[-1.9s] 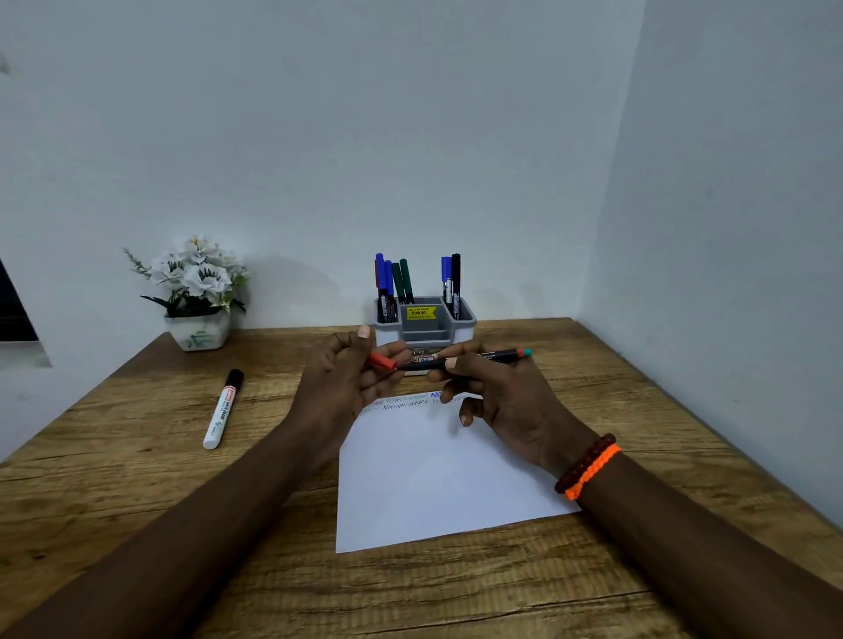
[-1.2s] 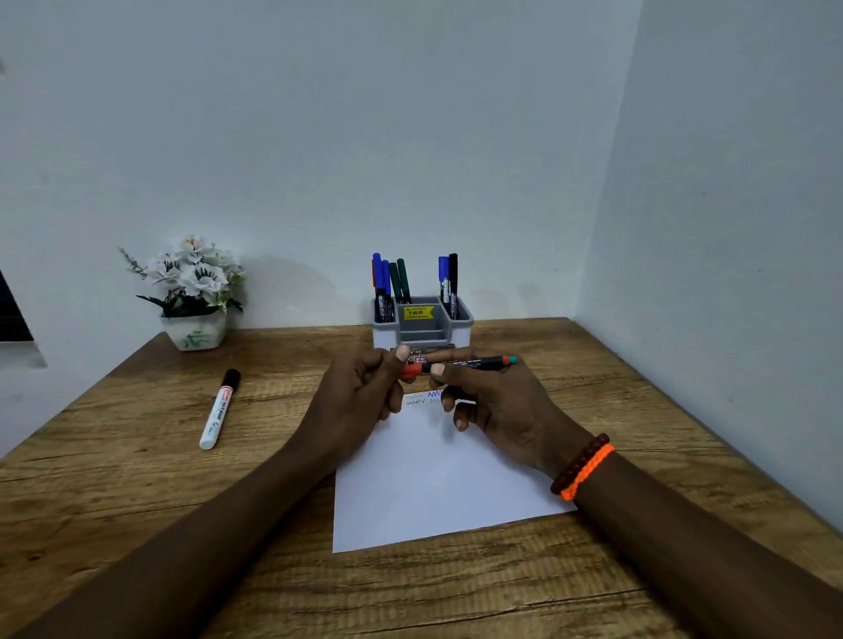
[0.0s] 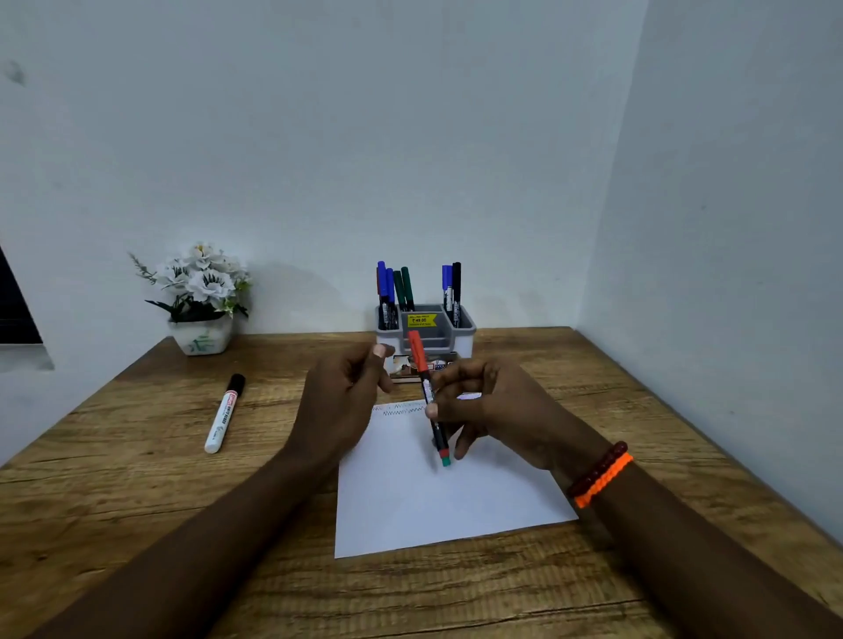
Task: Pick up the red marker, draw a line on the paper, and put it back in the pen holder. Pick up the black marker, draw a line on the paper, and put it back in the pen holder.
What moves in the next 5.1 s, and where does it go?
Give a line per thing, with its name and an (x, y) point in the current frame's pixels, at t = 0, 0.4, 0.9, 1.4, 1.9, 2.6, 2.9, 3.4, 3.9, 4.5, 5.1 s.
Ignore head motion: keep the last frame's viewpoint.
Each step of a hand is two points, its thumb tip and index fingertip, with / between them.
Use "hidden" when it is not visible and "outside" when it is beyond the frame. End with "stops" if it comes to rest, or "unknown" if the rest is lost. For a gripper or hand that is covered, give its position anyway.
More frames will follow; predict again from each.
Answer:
red marker: (429, 398) (449, 286) (417, 276) (414, 287) stops
black marker with white barrel: (225, 412) (225, 412) (225, 412) (225, 412) (246, 405) (277, 393) (397, 372) (401, 367) (398, 369) (396, 369) (387, 377)
red marker cap: (418, 350) (455, 253) (413, 252) (412, 277) stops
black marker cap: (236, 383) (236, 383) (236, 383) (236, 383) (257, 369) (289, 347) (367, 339) (384, 353) (374, 353) (317, 382) (320, 384)
left hand: (381, 347)/(395, 354) (426, 408)/(421, 396) (424, 406)/(421, 400) (417, 403)/(415, 400) (296, 371)/(295, 374) (292, 345)/(290, 364) (379, 342)/(372, 349) (382, 342)/(388, 352) (369, 340)/(375, 345) (365, 400)/(338, 400) (360, 407)/(338, 402)
right hand: (430, 414)/(428, 390) (455, 300)/(459, 239) (415, 270)/(416, 239) (416, 311)/(417, 316) (389, 418)/(401, 423) (385, 412)/(402, 422) (394, 346)/(399, 376) (395, 357)/(392, 381) (391, 359)/(403, 402) (393, 375)/(394, 352) (365, 397)/(371, 416)

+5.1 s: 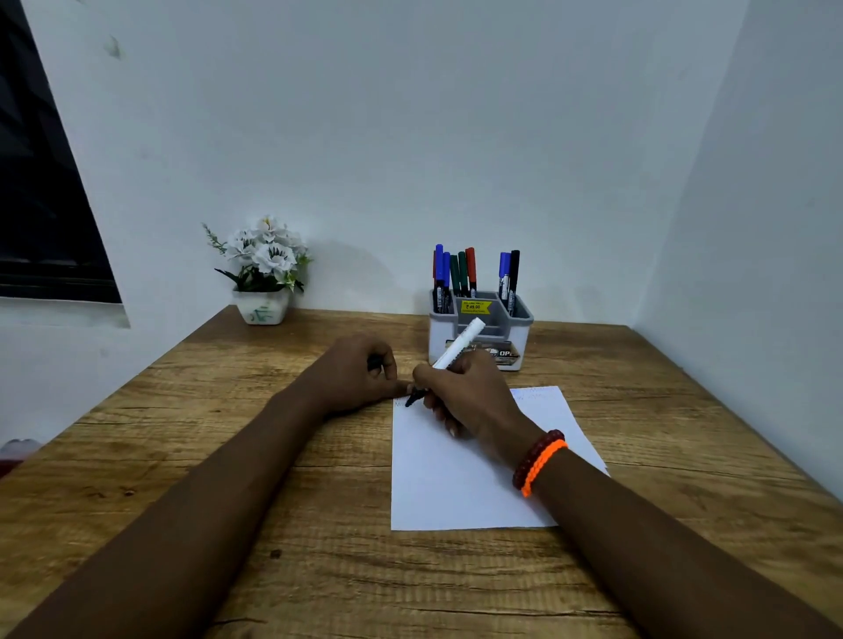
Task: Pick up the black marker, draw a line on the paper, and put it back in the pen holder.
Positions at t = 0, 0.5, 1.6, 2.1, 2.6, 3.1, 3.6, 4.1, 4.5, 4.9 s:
right hand: (419, 378)/(424, 397) (409, 385)/(415, 398) (406, 388)/(419, 390) (410, 385)/(424, 390) (409, 383)/(428, 387) (408, 384)/(433, 390) (411, 382)/(436, 386) (411, 381)/(438, 385) stops

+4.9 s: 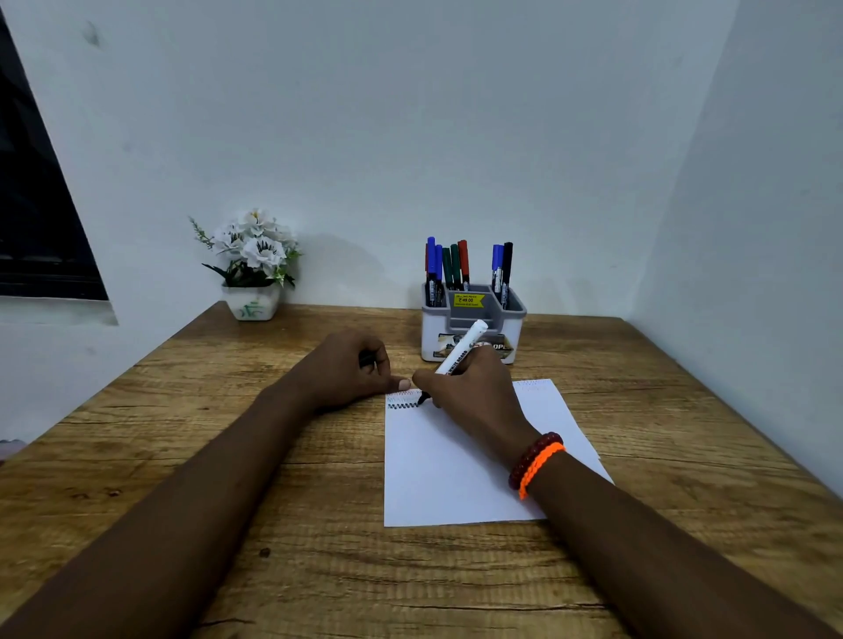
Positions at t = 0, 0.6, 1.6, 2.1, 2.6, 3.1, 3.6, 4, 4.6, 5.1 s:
black marker with white barrel: (453, 360) (458, 359) (467, 359) (474, 354) (488, 334) (480, 331) (467, 334) (472, 339) (430, 359) (466, 343)
black marker cap: (366, 358) (366, 358) (366, 358) (366, 353) (407, 336) (413, 331) (420, 329) (428, 335) (400, 329) (476, 299)
left hand: (410, 383)/(384, 379) (410, 385)/(382, 378) (411, 385)/(383, 380) (409, 373)/(388, 371) (403, 329)/(407, 323) (406, 330)/(411, 324) (406, 330)/(411, 322) (415, 337)/(417, 326) (396, 316)/(400, 314) (410, 363)/(402, 365)
right hand: (415, 377)/(436, 380) (422, 376)/(442, 382) (433, 375)/(455, 380) (440, 366)/(452, 381) (468, 330)/(457, 337) (463, 331)/(455, 335) (452, 330)/(448, 335) (456, 326)/(457, 348) (432, 359)/(439, 371) (459, 349)/(476, 302)

